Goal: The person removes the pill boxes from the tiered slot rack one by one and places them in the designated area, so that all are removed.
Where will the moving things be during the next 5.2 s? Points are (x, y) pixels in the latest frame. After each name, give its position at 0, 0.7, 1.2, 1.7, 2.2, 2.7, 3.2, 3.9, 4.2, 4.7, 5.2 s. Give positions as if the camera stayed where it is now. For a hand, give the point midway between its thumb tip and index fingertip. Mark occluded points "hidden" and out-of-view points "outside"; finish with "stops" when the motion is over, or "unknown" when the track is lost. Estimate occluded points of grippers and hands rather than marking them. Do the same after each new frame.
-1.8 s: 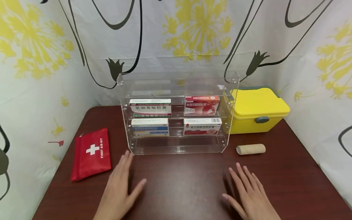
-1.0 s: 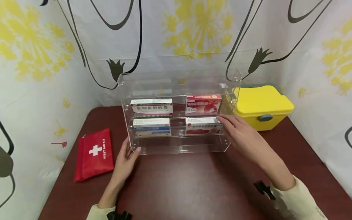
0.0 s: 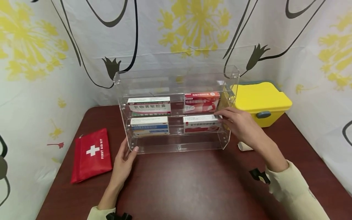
white pill box with red stripe: (202, 123) (204, 114) (205, 127) (203, 164) (206, 169) (205, 169) (201, 170) stops
white and blue pill box: (149, 125) (149, 125) (149, 125) (149, 125) (149, 125) (149, 125) (149, 125) (149, 125) (149, 125) (148, 127) (146, 118)
right hand: (220, 120) (227, 112) (230, 123) (224, 152) (223, 157) (222, 157) (223, 151) (173, 125) (166, 124) (166, 122) (167, 115)

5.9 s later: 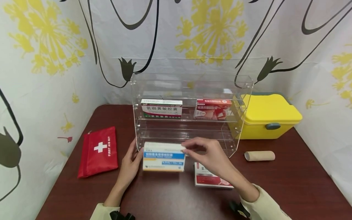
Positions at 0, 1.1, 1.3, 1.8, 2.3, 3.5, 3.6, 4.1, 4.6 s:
white and blue pill box: (164, 157) (166, 171) stops
red pill box: (212, 109) (212, 109) (212, 109) (212, 109) (212, 109) (212, 110) (211, 110) (213, 107) (222, 93)
right hand: (186, 149) (182, 161) (182, 161) (190, 156) (232, 115) (231, 106) (232, 106) (235, 99) (248, 86)

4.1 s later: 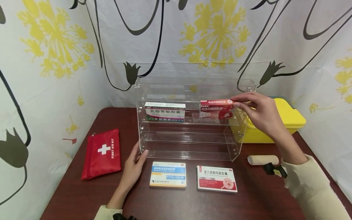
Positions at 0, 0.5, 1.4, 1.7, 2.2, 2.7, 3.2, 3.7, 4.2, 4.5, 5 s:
red pill box: (216, 110) (225, 96) (219, 188) (222, 211) stops
right hand: (238, 103) (250, 89) (240, 176) (240, 198) (239, 199) (239, 200) (255, 173) (196, 113) (186, 108) stops

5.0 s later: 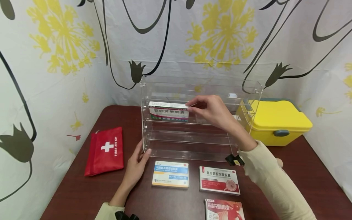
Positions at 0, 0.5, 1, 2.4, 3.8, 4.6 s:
white pill box with green and pink bands: (169, 112) (169, 112) (169, 110) (168, 99) (171, 154) (170, 193)
right hand: (190, 108) (191, 108) (191, 105) (195, 93) (196, 145) (193, 181)

